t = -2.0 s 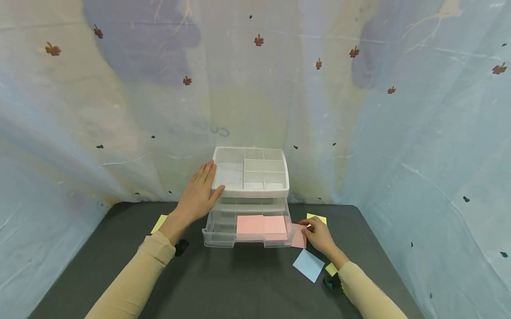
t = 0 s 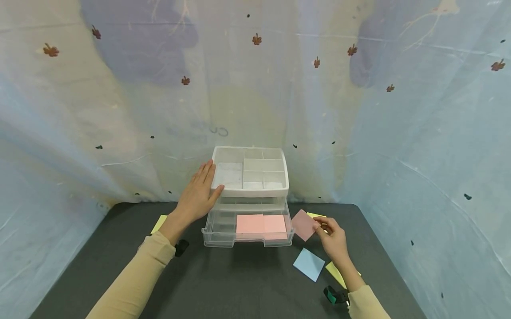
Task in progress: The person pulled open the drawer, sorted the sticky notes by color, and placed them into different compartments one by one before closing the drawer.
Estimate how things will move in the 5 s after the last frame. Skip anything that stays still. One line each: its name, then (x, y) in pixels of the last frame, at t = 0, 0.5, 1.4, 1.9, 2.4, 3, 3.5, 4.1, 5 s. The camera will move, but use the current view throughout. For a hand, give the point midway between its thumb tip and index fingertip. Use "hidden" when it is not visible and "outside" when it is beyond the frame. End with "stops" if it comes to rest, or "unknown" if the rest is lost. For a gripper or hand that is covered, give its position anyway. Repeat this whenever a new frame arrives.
pink sticky note pad: (303, 225) (306, 217) (311, 202) (299, 198) (275, 202) (252, 213) (240, 218) (229, 221) (226, 224)
right hand: (312, 223) (314, 216) (323, 204) (311, 198) (285, 199) (259, 209) (245, 212) (233, 213) (227, 214)

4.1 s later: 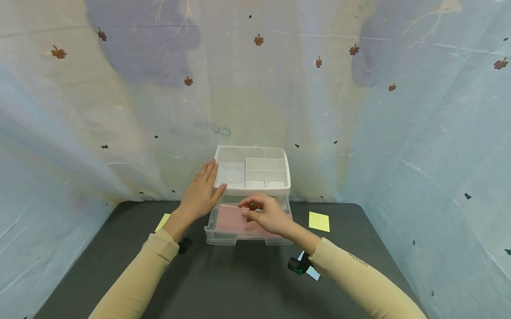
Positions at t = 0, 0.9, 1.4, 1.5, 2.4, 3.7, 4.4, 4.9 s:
pink sticky note pad: (232, 219) (228, 222) (229, 222) (228, 222) (228, 224) (236, 230) stops
right hand: (236, 211) (230, 213) (230, 216) (230, 217) (231, 218) (241, 219) (243, 246) (246, 246)

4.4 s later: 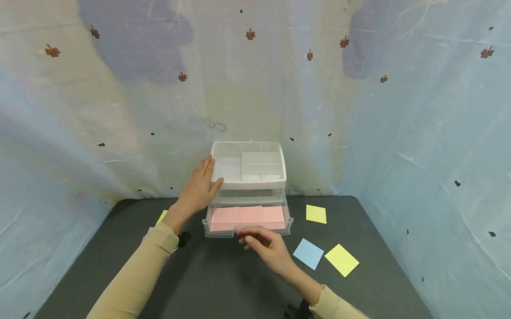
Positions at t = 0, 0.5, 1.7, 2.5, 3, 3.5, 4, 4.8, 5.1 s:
clear plastic drawer: (248, 219) (248, 219) hidden (246, 211) (247, 206) (247, 202) (247, 199) (248, 195) (248, 194)

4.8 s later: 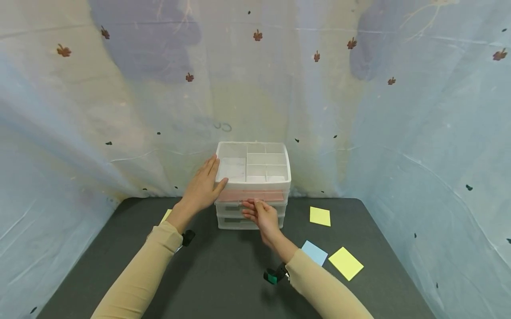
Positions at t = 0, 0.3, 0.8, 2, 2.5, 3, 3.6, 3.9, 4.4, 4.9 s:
clear plastic drawer: (252, 210) (252, 210) (252, 210) (252, 210) (252, 209) (252, 210) (251, 214) (251, 218) (251, 225) (251, 230)
right hand: (247, 200) (247, 198) (247, 198) (248, 214) (248, 211) (248, 212) (248, 218) (248, 223) (248, 233) (247, 242)

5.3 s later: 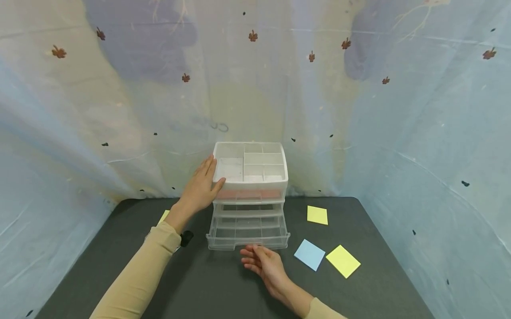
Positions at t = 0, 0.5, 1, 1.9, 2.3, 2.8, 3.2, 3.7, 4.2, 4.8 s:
right hand: (245, 247) (247, 249) (260, 242) (307, 228) (307, 237) (305, 246) (304, 251) (303, 252) (303, 249) (307, 244)

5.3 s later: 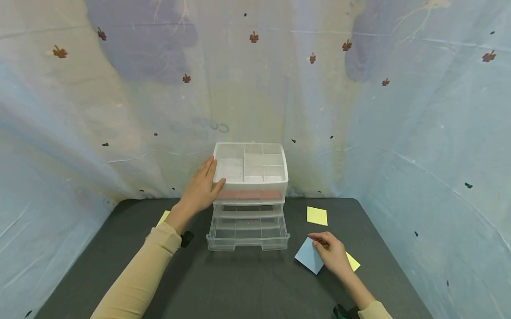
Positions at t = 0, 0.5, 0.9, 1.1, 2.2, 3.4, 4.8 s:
blue sticky note pad: (310, 255) (309, 241) (306, 229) (304, 226) (271, 219) (233, 224) (228, 231)
right hand: (308, 240) (309, 226) (307, 215) (305, 211) (267, 205) (226, 213) (219, 222)

